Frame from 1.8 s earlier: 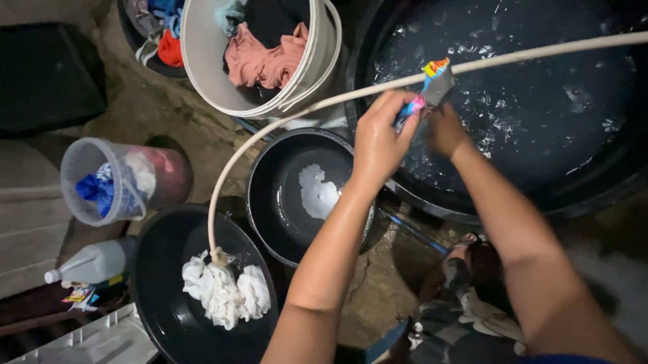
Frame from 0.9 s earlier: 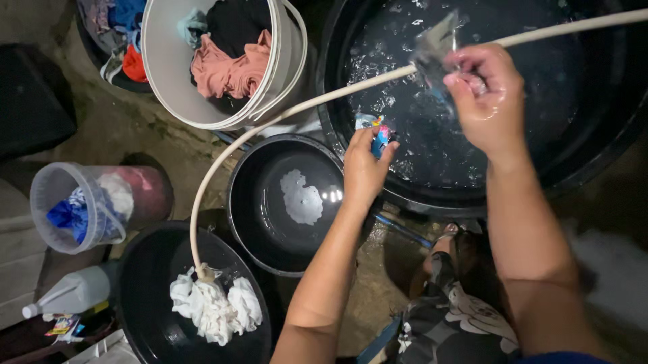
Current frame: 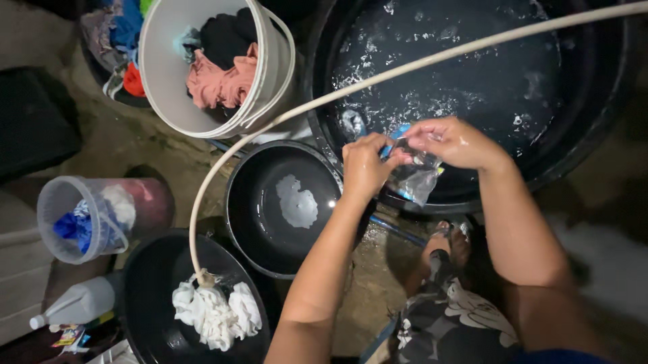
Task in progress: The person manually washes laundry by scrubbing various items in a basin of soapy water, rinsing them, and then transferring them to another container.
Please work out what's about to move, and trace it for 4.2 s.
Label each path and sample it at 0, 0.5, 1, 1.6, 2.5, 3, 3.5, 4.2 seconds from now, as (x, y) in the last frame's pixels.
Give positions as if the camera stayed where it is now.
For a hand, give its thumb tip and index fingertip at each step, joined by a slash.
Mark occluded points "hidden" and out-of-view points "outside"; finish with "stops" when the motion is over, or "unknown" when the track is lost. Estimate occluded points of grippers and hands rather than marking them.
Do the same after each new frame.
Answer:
colorful detergent sachet: (393, 142) (373, 112) (368, 105) (382, 78) (355, 115) (448, 173) (486, 157) (518, 215)
opened silver and blue foil sachet: (416, 176) (400, 145) (394, 141) (436, 108) (409, 111) (463, 181) (573, 164) (607, 171)
left hand: (412, 161)/(392, 147) (381, 127)/(364, 125) (375, 123)/(353, 123) (396, 96)/(388, 101) (369, 112)/(357, 113) (454, 162)/(425, 147) (450, 188)/(448, 171) (434, 198)/(433, 182)
right hand: (413, 141)/(404, 139) (446, 129)/(472, 103) (418, 138)/(423, 122) (427, 135)/(420, 107) (439, 121)/(435, 93) (463, 175)/(458, 141) (589, 167)/(589, 160) (628, 164)/(627, 163)

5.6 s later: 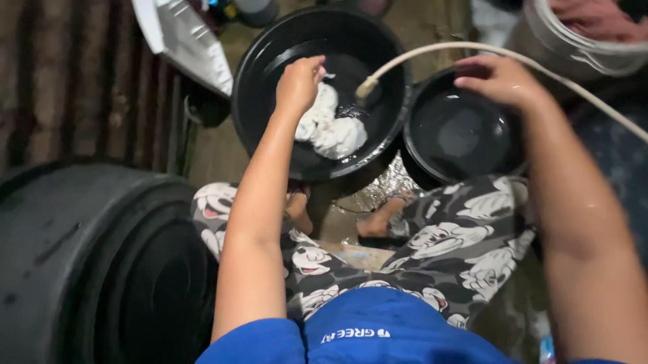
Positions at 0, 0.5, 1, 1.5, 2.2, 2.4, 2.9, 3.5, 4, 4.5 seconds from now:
white garment with colored print: (340, 138) (340, 138) (347, 137) (337, 88) (356, 82) (342, 113) (284, 66) (327, 105) (322, 108) (323, 100)
left hand: (321, 74)/(326, 59) (310, 104)/(307, 92) (319, 107)/(316, 99) (344, 100)/(340, 82) (345, 118)/(344, 119) (329, 99)/(322, 96) (285, 55)/(290, 38) (344, 134)/(333, 111) (317, 91)/(324, 95) (285, 89)/(283, 78)
right hand: (460, 86)/(458, 69) (363, 127)/(365, 118) (357, 133)/(363, 131) (341, 57)/(340, 39) (352, 38)/(348, 17) (373, 105)/(376, 92) (343, 139)/(352, 120) (357, 83)/(354, 85) (345, 113)/(349, 107) (374, 113)/(389, 74)

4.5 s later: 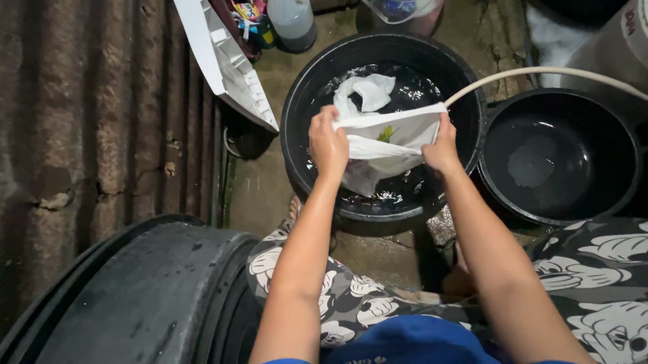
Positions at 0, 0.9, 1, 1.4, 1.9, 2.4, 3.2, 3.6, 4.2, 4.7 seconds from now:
white garment with colored print: (385, 142) (404, 114) (393, 133) (388, 171) (397, 157) (401, 169) (427, 121) (404, 171) (388, 182) (406, 139)
left hand: (340, 129)/(340, 119) (340, 103)/(342, 98) (344, 126)/(339, 117) (366, 190)/(364, 187) (358, 176)/(359, 176) (366, 181)/(369, 177) (355, 101)/(357, 102) (385, 206)/(394, 195) (372, 215)/(366, 206) (354, 134)/(354, 109)
right hand: (425, 146)/(444, 105) (497, 86)/(477, 85) (439, 115)/(454, 111) (402, 195)/(395, 174) (416, 165)/(424, 156) (419, 188)/(420, 182) (521, 99)/(514, 94) (427, 177)/(430, 169) (395, 204)/(395, 207) (479, 130)/(450, 105)

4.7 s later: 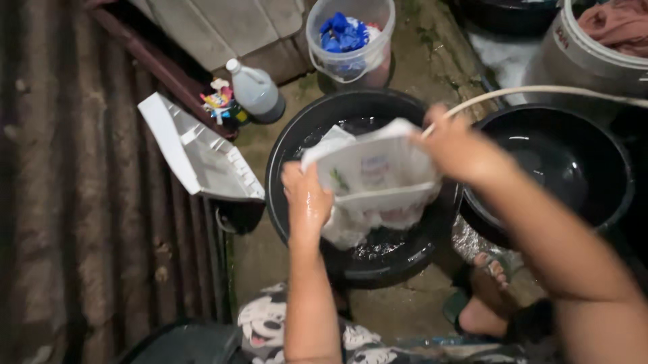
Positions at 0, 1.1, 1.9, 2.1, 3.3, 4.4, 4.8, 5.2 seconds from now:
white garment with colored print: (373, 184) (384, 214) (380, 214) (379, 209) (383, 208) (379, 206) (383, 211) (382, 202)
left hand: (323, 190)/(317, 167) (363, 244)/(363, 233) (364, 210)/(366, 204) (354, 197)/(352, 186) (346, 198)/(342, 195) (365, 225)/(368, 213) (354, 241)/(350, 233) (359, 246)/(359, 242)
right hand: (443, 156)/(407, 140) (408, 227)/(397, 211) (405, 221)/(396, 214) (429, 276)/(413, 249) (394, 217)/(393, 212) (392, 207)/(389, 199) (405, 209)/(400, 197) (402, 244)/(388, 231)

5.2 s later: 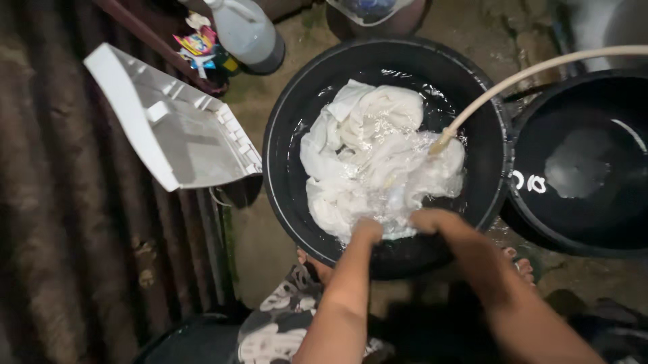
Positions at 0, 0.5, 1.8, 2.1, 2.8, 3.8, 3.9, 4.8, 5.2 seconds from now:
white garment with colored print: (400, 184) (380, 173) (391, 175) (392, 188) (390, 190) (398, 196) (403, 199) (332, 170) (338, 156)
left hand: (372, 232)/(372, 226) (295, 179)/(273, 133) (386, 212)/(386, 207) (367, 225)/(363, 217) (294, 182)/(294, 173) (363, 232)/(366, 197) (376, 223)/(379, 176) (249, 143)/(261, 140) (333, 143)/(364, 139)
right hand: (419, 231)/(404, 215) (474, 121)/(486, 103) (393, 201)/(394, 186) (441, 217)/(423, 208) (487, 142)/(494, 152) (456, 207)/(431, 185) (438, 205)/(422, 180) (385, 142)/(385, 130) (324, 182)/(316, 139)

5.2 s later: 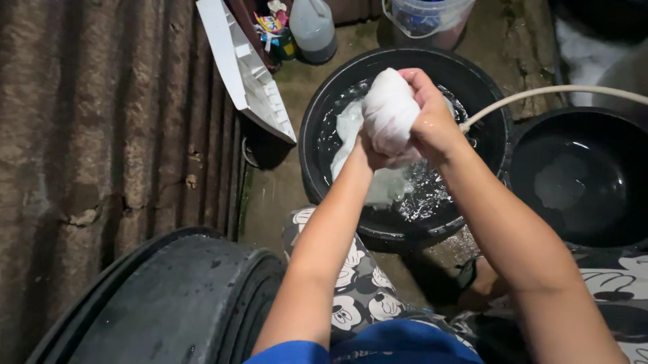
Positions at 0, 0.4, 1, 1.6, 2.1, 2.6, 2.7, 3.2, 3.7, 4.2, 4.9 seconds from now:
white garment with colored print: (391, 113) (449, 98) (446, 104) (422, 103) (431, 117) (445, 148) (446, 156) (454, 154) (550, 153) (601, 189) (601, 189)
left hand: (381, 112)/(406, 117) (397, 114)/(418, 111) (395, 105)/(426, 105) (382, 87)/(391, 86) (435, 112)/(421, 108) (474, 175)/(469, 166) (478, 188)/(472, 182) (462, 164)/(459, 154) (407, 115)/(399, 113) (393, 111)/(391, 110) (375, 126)/(369, 119)
right hand: (389, 113)/(393, 78) (518, 61)/(485, 55) (511, 65)/(471, 58) (453, 98)/(457, 72) (440, 96)/(421, 100) (417, 131)/(408, 142) (414, 141)/(407, 150) (440, 127)/(422, 133) (580, 187)/(567, 170) (517, 154)/(522, 150) (399, 161)/(398, 154)

